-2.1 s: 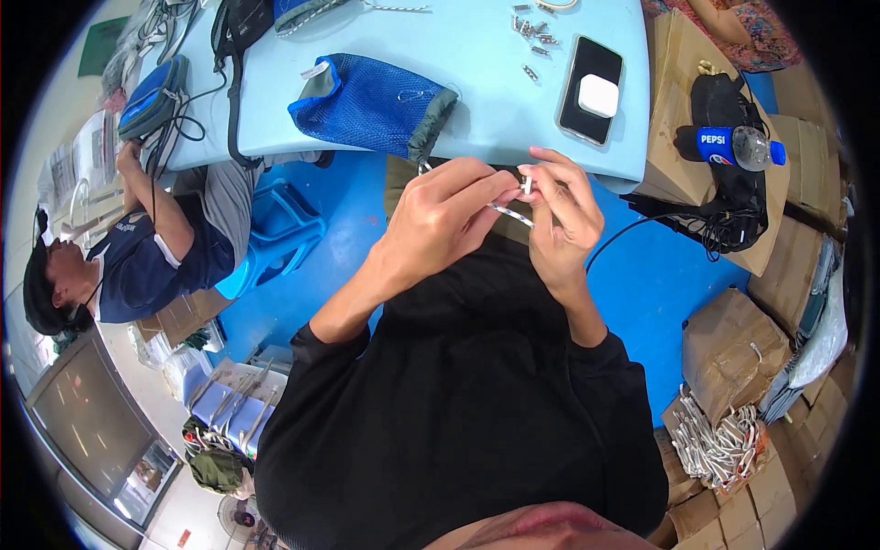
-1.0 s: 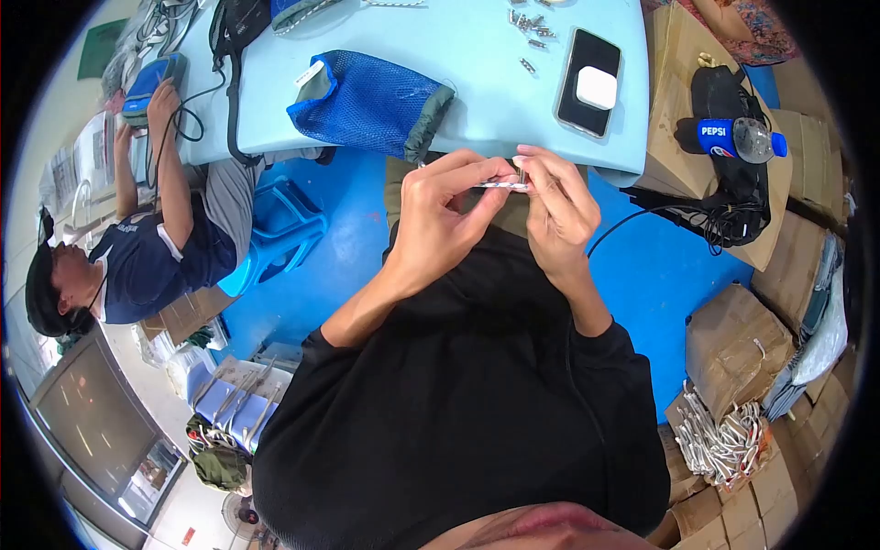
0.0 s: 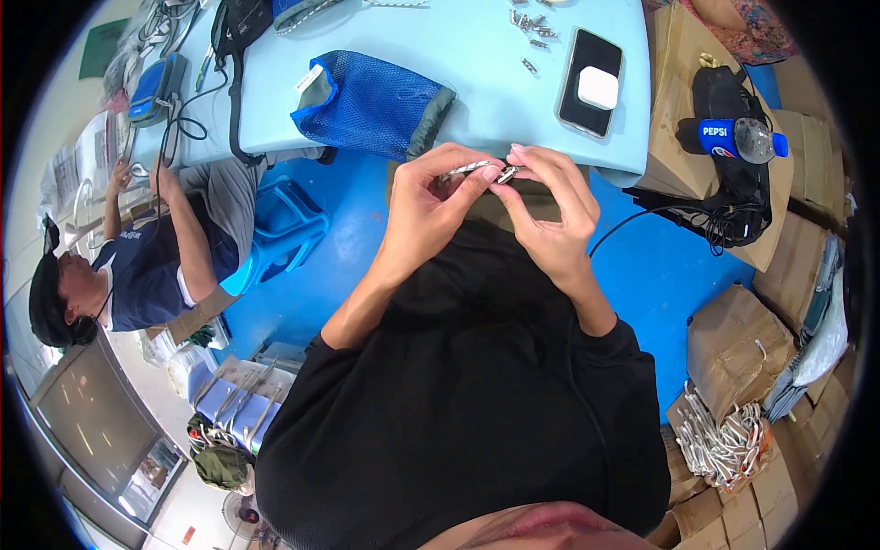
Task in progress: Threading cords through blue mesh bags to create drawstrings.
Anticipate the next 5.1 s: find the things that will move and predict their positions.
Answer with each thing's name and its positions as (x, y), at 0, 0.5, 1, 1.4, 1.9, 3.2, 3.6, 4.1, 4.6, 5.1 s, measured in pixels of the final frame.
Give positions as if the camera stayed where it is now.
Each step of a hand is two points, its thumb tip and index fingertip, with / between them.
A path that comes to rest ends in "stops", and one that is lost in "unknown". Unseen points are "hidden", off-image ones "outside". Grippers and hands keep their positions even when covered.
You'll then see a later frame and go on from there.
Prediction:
white patterned drawstring cord: (472, 168) (467, 174) (466, 174) (466, 174) (452, 180) (484, 166) (490, 174) (489, 180) stops
left hand: (489, 172)/(494, 166) (493, 170)/(496, 161) (490, 176)/(493, 169) (482, 180)/(478, 168) (473, 182)/(467, 169) (475, 166)/(479, 159) (470, 170)/(478, 157) (477, 177)/(489, 162) (478, 186)/(489, 168) (478, 185)/(494, 166)
right hand: (498, 182)/(516, 148) (502, 175)/(520, 152) (502, 175)/(510, 163) (498, 179)/(506, 170) (492, 181)/(506, 175) (501, 176)/(531, 193) (501, 180)/(534, 202) (497, 182)/(525, 195) (498, 184)/(512, 181) (495, 184)/(511, 186)

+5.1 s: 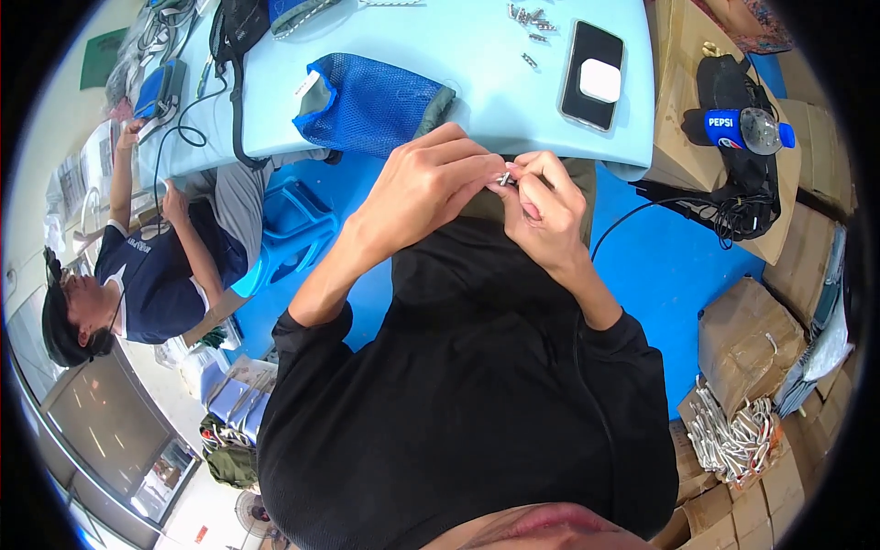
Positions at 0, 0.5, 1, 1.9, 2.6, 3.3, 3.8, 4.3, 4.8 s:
white patterned drawstring cord: (495, 183) (469, 174) (472, 167) (475, 200) (461, 175) (459, 169) (446, 189) (472, 195) hidden
left hand: (482, 183)/(497, 163) (481, 183)/(488, 171) (502, 174)/(499, 163) (481, 181)/(493, 176) (492, 188)/(489, 177) (500, 186)/(494, 175) (487, 184)/(490, 175) (496, 197)/(501, 169) (478, 174)/(494, 149)
right hand: (500, 181)/(516, 183) (497, 186)/(509, 181) (506, 181)/(524, 190) (494, 196)/(535, 206) (498, 199)/(512, 198) (503, 191)/(533, 195) (511, 177)/(522, 169) (504, 178)/(513, 174) (498, 162)/(521, 168)

